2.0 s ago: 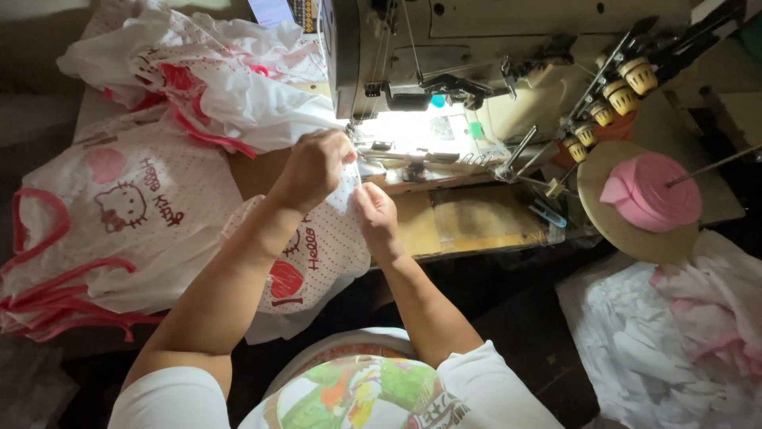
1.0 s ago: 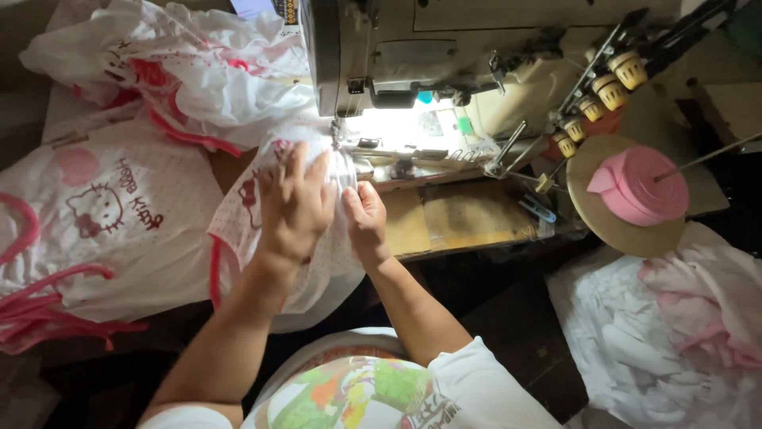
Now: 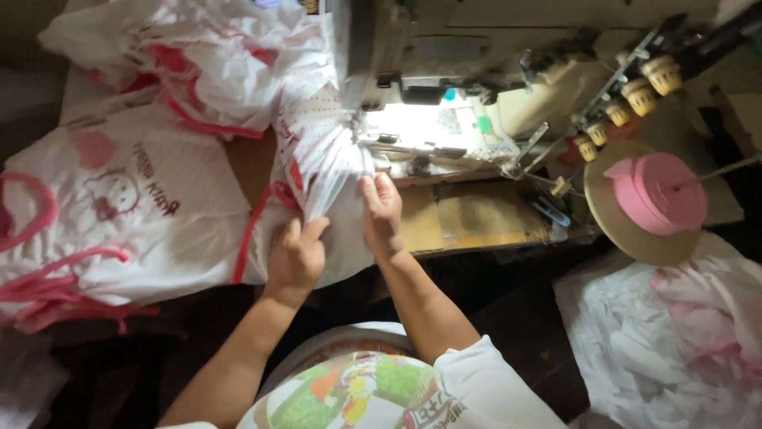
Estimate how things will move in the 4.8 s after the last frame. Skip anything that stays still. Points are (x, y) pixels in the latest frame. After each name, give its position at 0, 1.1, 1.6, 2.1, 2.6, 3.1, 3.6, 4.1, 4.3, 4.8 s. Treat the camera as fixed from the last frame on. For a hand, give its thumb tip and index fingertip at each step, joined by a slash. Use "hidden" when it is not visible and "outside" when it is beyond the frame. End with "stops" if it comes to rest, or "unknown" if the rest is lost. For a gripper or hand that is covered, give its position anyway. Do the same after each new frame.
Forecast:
white Hello Kitty top with pink trim: (316, 185) (322, 200) (321, 183) (327, 201) (327, 206) (331, 205) (337, 214) stops
left hand: (314, 240)/(328, 223) (319, 250)/(325, 219) (321, 254)/(323, 219) (309, 248)/(308, 225) (311, 266)/(320, 229) (314, 206)/(320, 193) (352, 123)/(343, 105) stops
right hand: (370, 178)/(366, 190) (365, 186)/(374, 208) (363, 178)/(369, 204) (360, 180)/(364, 197) (374, 190)/(376, 204) (375, 194)/(377, 208) (372, 197)/(374, 209) (372, 199)/(371, 208) (371, 201)/(370, 211) (369, 205)/(368, 213)

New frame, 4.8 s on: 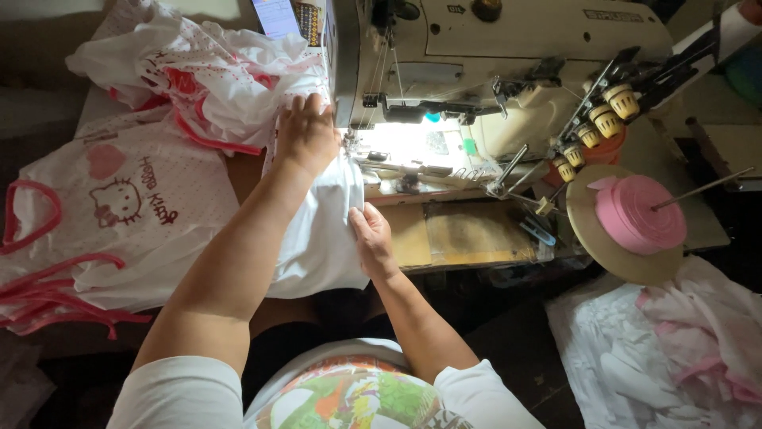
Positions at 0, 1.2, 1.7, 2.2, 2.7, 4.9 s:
white Hello Kitty top with pink trim: (321, 214) (322, 210) (315, 193) (306, 178) (294, 139) (259, 121)
left hand: (333, 129)/(327, 116) (324, 127)/(320, 113) (285, 247)/(295, 223) (287, 188)/(294, 178) (350, 193)/(354, 180) (236, 292)/(248, 267)

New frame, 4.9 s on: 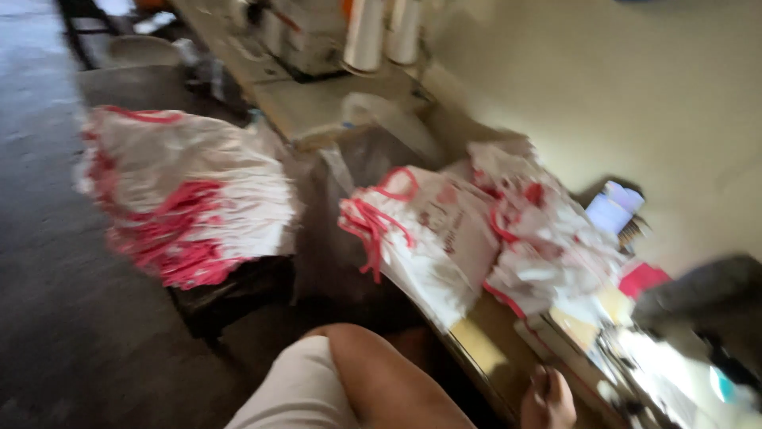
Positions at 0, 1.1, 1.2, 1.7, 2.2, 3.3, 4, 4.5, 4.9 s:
white Hello Kitty top with pink trim: (429, 238) (429, 238) (429, 238) (426, 229) (495, 424) (533, 363) (518, 345) (526, 352) (539, 336)
left hand: (486, 341)/(513, 338) (457, 292)/(463, 291) (458, 281)/(464, 275) (449, 264)/(459, 252) (462, 342)/(453, 368) (592, 327)/(603, 348) (587, 371)/(604, 346) (486, 332)/(496, 333) (519, 289)/(530, 295)

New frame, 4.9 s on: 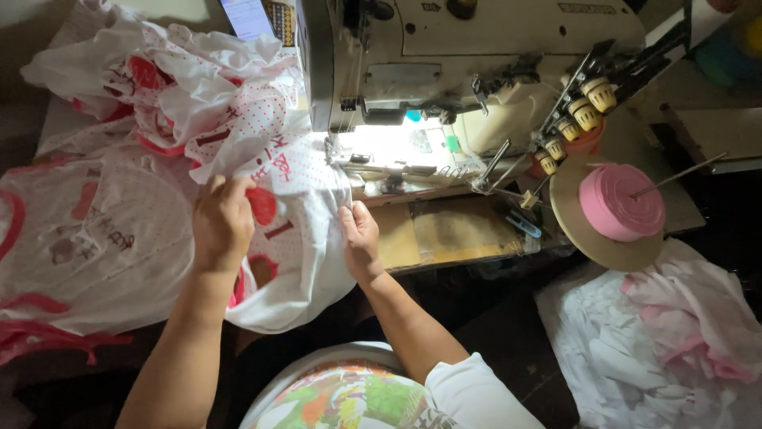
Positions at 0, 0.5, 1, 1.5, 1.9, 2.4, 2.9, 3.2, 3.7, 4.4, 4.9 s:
white Hello Kitty top with pink trim: (283, 220) (281, 198) (287, 198) (282, 184) (270, 161) (260, 163) (215, 98) stops
white Hello Kitty top with pink trim: (93, 244) (93, 244) (93, 244) (93, 244) (93, 244) (93, 244) (93, 244) (88, 252) (275, 343) (290, 268) (293, 268)
left hand: (237, 193)/(251, 188) (292, 240)/(292, 224) (289, 240)/(304, 218) (255, 176)/(272, 159) (332, 203)/(332, 191) (243, 162)/(247, 172) (177, 215)/(173, 220) (156, 239)/(153, 228) (156, 358)/(161, 369) (310, 183)/(323, 178) (308, 176)/(326, 177)
right hand: (345, 207)/(342, 219) (346, 196)/(343, 209) (348, 198)/(346, 209) (343, 199)/(341, 210) (341, 195)/(340, 211) (342, 214)/(336, 220) (299, 228)/(297, 228) (167, 233)/(148, 218) (365, 266)/(377, 273) (342, 207)/(342, 202) (347, 206)/(344, 204)

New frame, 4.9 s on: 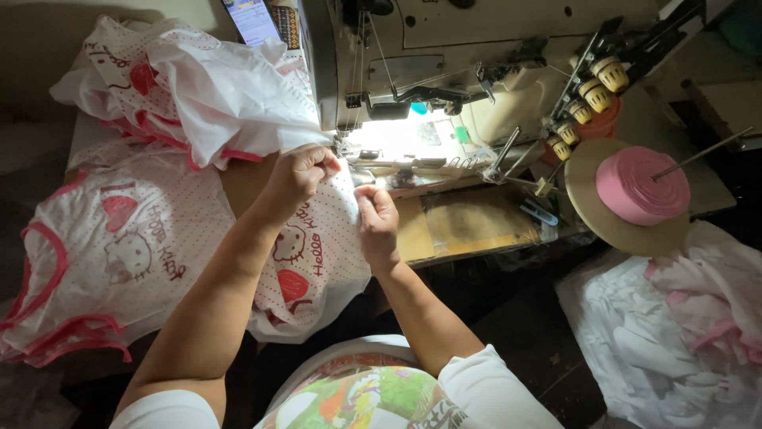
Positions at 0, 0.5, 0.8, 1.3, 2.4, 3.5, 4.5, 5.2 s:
white Hello Kitty top with pink trim: (310, 260) (281, 254) (291, 251) (310, 236) (311, 215) (280, 163) (254, 142) (254, 142)
white Hello Kitty top with pink trim: (125, 250) (125, 250) (125, 250) (125, 250) (125, 250) (125, 250) (125, 250) (237, 305)
left hand: (321, 170)/(337, 171) (349, 204)/(344, 173) (346, 186)/(335, 156) (286, 245)/(296, 224) (274, 244)/(289, 238) (349, 212)/(350, 189) (233, 264)/(224, 259) (148, 355)/(150, 358)
right hand: (360, 198)/(356, 196) (355, 213)/(345, 222) (359, 197)/(351, 206) (355, 202)/(354, 206) (357, 195)/(354, 203) (356, 194)/(352, 207) (312, 234)/(305, 227) (380, 280)/(365, 280)

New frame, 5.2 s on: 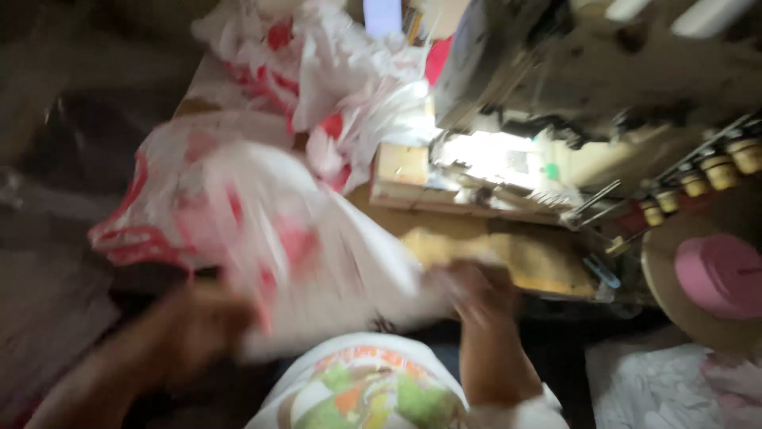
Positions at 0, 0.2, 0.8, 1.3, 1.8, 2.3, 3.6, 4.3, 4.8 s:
white Hello Kitty top with pink trim: (310, 256) (362, 323) (370, 224) (353, 216) (363, 218) (374, 212) (376, 190) (367, 155) (363, 129)
left hand: (232, 273)/(228, 277) (293, 272)/(286, 282) (426, 163)/(432, 163) (435, 182)/(437, 173) (438, 179)/(436, 147) (340, 187)/(353, 186) (374, 226)/(392, 212) (411, 186)/(412, 199) (355, 117)/(354, 124)
right hand: (458, 274)/(441, 270) (504, 266)/(504, 272) (443, 189)/(447, 184) (430, 204)/(421, 211) (446, 191)/(442, 201) (439, 198)/(432, 207) (443, 192)/(439, 200) (440, 191)/(433, 202) (445, 197)/(437, 206)

